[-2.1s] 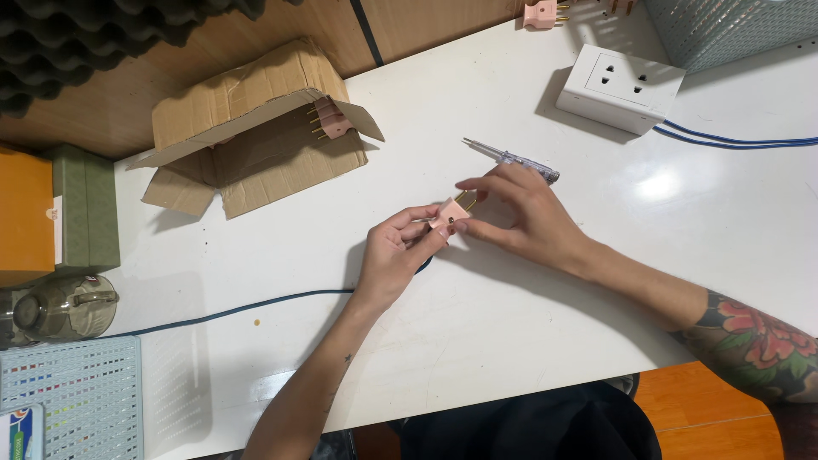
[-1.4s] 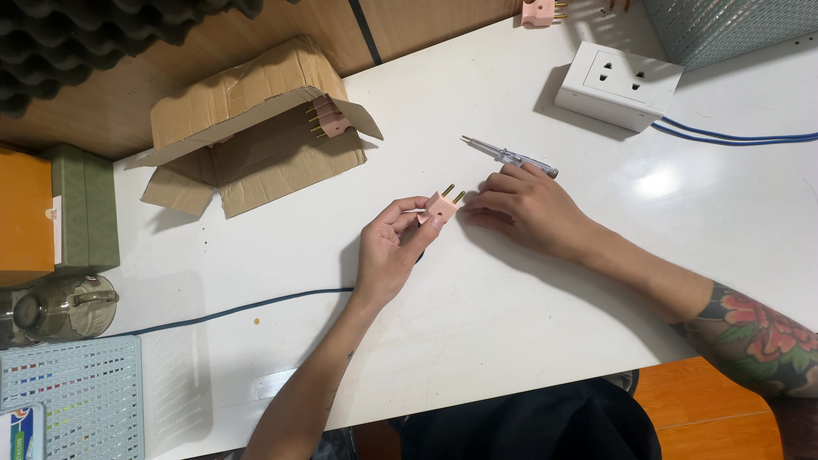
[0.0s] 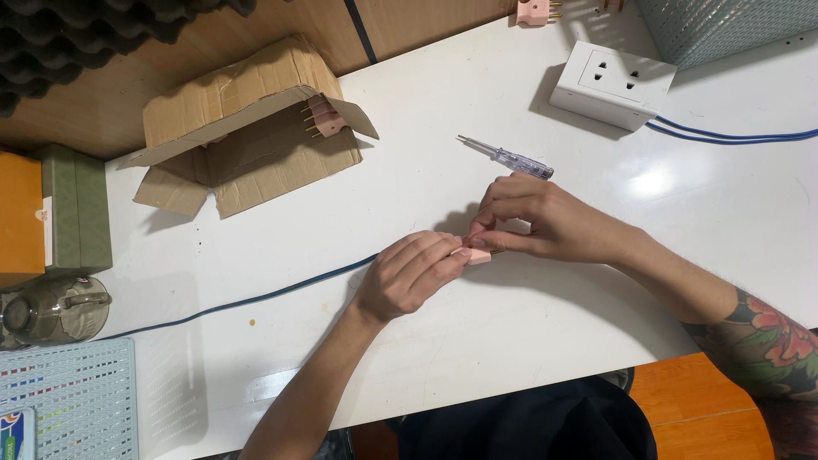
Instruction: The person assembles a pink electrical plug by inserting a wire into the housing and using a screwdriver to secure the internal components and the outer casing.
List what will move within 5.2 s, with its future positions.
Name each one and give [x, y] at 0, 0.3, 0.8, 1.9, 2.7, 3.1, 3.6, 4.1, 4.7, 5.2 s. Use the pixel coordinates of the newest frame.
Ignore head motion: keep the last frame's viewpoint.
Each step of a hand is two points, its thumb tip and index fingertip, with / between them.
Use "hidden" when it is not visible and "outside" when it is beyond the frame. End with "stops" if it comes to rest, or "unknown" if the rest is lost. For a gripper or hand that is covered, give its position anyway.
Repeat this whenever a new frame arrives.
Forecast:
pink two-pin plug with dark cord: [476, 256] [477, 256] [462, 235] [410, 189] [400, 188] [396, 191] [404, 219] [402, 226] [405, 239] [405, 241]
clear-handled tester screwdriver: [507, 157] [507, 157] [511, 158] [474, 200] [461, 204] [458, 210] [464, 216] hidden hidden hidden
left hand: [465, 252]/[467, 253] [466, 253]/[469, 255] [458, 246]/[460, 246] [407, 204]/[387, 189] [402, 206]/[381, 193] [395, 209]/[387, 198] [403, 233]/[399, 236] [397, 246]/[399, 244] [396, 260]/[404, 257] [395, 263]/[405, 258]
right hand: [475, 245]/[479, 237] [479, 252]/[482, 251] [510, 162]/[505, 153] [490, 211]/[490, 197] [483, 215]/[477, 203] [468, 226]/[472, 209] [474, 221]/[467, 212] [472, 222]/[463, 229] [472, 229]/[469, 223] [474, 222]/[473, 222]

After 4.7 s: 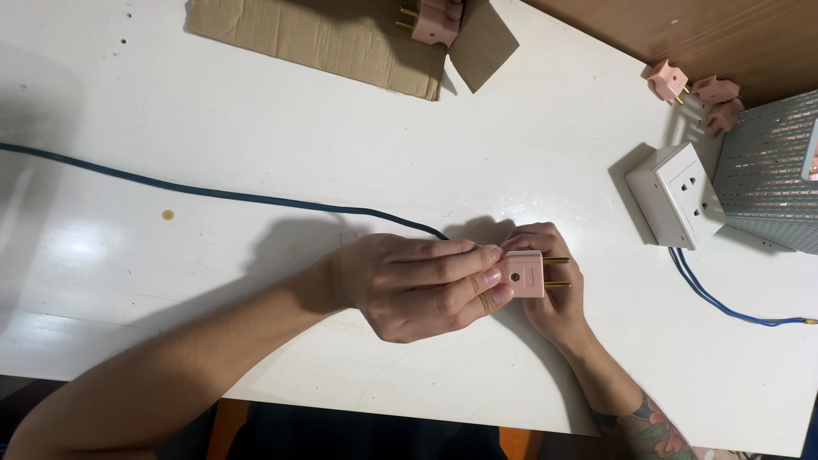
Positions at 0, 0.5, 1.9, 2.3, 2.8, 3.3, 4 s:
pink two-pin plug with dark cord: [524, 273] [521, 274] [518, 271] [520, 273] [522, 277] [523, 264] [505, 199]
left hand: [499, 292]/[502, 289] [495, 295]/[501, 291] [491, 292]/[500, 287] [494, 297]/[506, 290] [496, 299]/[502, 292] [502, 287]/[503, 279] [487, 210]/[508, 187]
right hand: [516, 261]/[512, 251] [526, 258]/[517, 252] [527, 255]/[537, 252] [517, 260]/[532, 252] [535, 255]/[524, 255] [540, 268]/[516, 280] [611, 204]/[594, 192]

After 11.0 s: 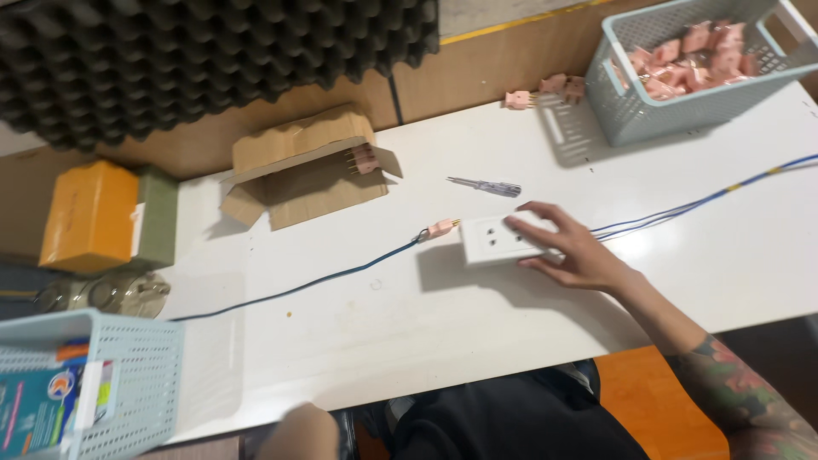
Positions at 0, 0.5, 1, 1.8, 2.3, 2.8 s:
pink two-pin plug with dark cord: [440, 229] [440, 229] [440, 229] [453, 243] [471, 219] [483, 229]
white socket box with blue wires: [504, 238] [499, 271] [509, 258] [496, 262] [496, 262] [480, 246]
right hand: [526, 264]/[512, 221] [517, 295]/[499, 241] [521, 268]/[498, 225] [471, 246]/[460, 215] [469, 233]/[457, 216] [481, 245]/[478, 223]

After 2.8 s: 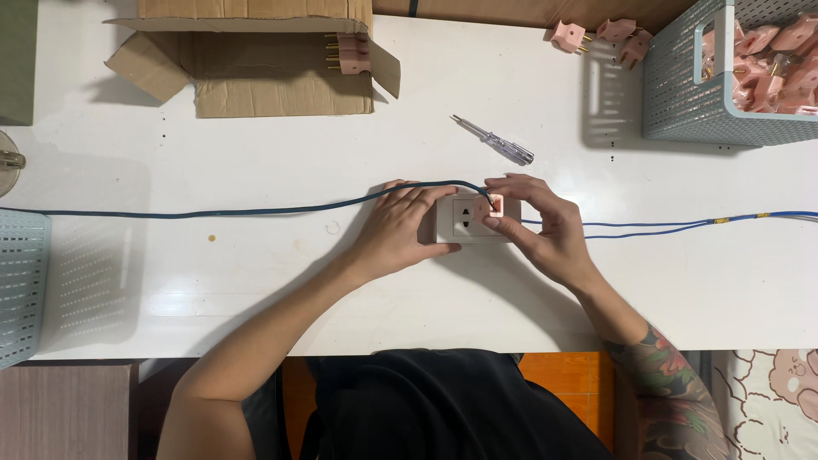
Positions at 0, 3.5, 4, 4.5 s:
pink two-pin plug with dark cord: [495, 206] [476, 214] stops
right hand: [486, 223]/[491, 196] [580, 195]/[556, 172] [670, 263]/[675, 243] [584, 352]/[638, 318]

